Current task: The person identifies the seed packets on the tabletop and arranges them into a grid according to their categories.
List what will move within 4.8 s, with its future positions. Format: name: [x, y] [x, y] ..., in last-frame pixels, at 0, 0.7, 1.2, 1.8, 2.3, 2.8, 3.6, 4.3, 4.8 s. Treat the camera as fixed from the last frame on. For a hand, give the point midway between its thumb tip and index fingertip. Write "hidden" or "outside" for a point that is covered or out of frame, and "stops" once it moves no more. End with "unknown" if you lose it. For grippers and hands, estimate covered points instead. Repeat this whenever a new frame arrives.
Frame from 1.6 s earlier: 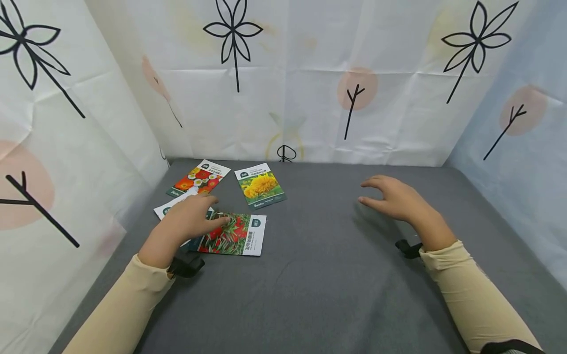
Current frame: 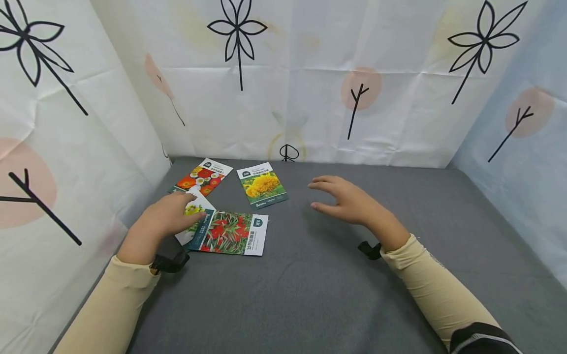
right hand: [310, 198] [293, 202] [282, 203] [266, 210] [250, 222] [240, 234] [228, 243] [226, 247] [226, 249]

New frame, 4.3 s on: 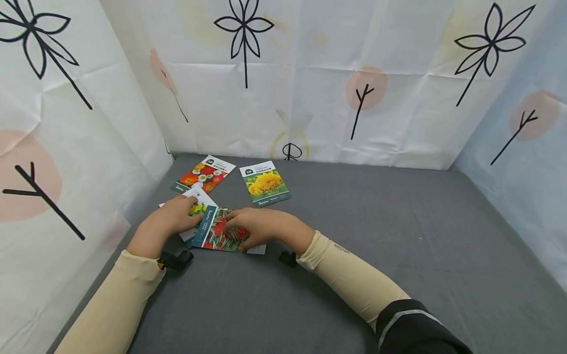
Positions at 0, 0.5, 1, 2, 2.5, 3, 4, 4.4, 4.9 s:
seed packet with red flowers and green foliage: [234, 230] [234, 231] [234, 231] [234, 231] [234, 231] [235, 233] [240, 233] [243, 234] [246, 234]
right hand: [229, 244] [229, 247] [230, 246] [230, 247] [229, 247] [232, 247] [236, 248] stops

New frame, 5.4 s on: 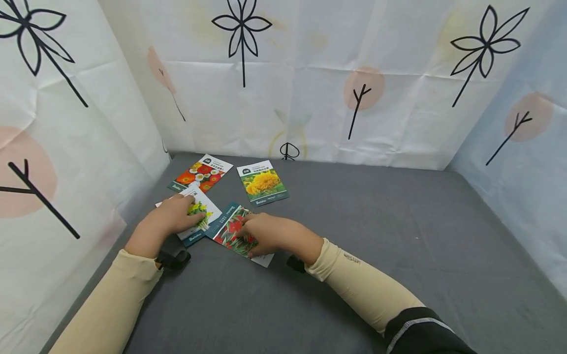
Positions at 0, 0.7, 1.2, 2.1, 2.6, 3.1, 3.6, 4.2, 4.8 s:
seed packet with red flowers and green foliage: [245, 234] [250, 236] [253, 236] [258, 237] [262, 236] [263, 237] [266, 237] [270, 236] [273, 236]
right hand: [240, 249] [246, 250] [250, 250] [255, 251] [257, 250] [258, 250] [261, 250] [267, 250] [269, 250]

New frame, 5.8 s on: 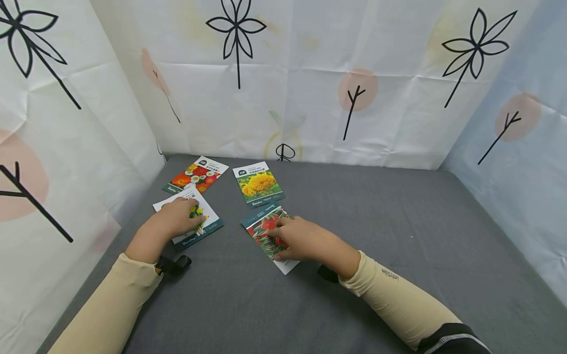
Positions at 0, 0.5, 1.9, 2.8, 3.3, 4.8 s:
seed packet with red flowers and green foliage: [275, 236] [278, 235] [288, 234] [290, 234] [294, 235] [296, 236]
right hand: [270, 250] [272, 249] [280, 247] [284, 247] stops

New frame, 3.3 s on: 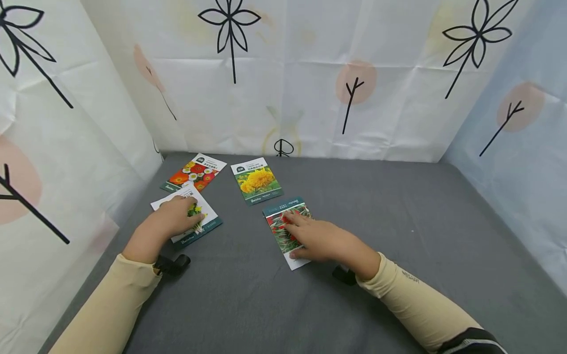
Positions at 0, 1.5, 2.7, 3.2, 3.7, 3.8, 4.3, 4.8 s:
seed packet with red flowers and green foliage: [293, 232] [296, 233] [306, 233] [312, 233] [317, 232] [319, 232] [323, 233] [328, 233]
right hand: [285, 241] [285, 242] [293, 241] [299, 241] unknown

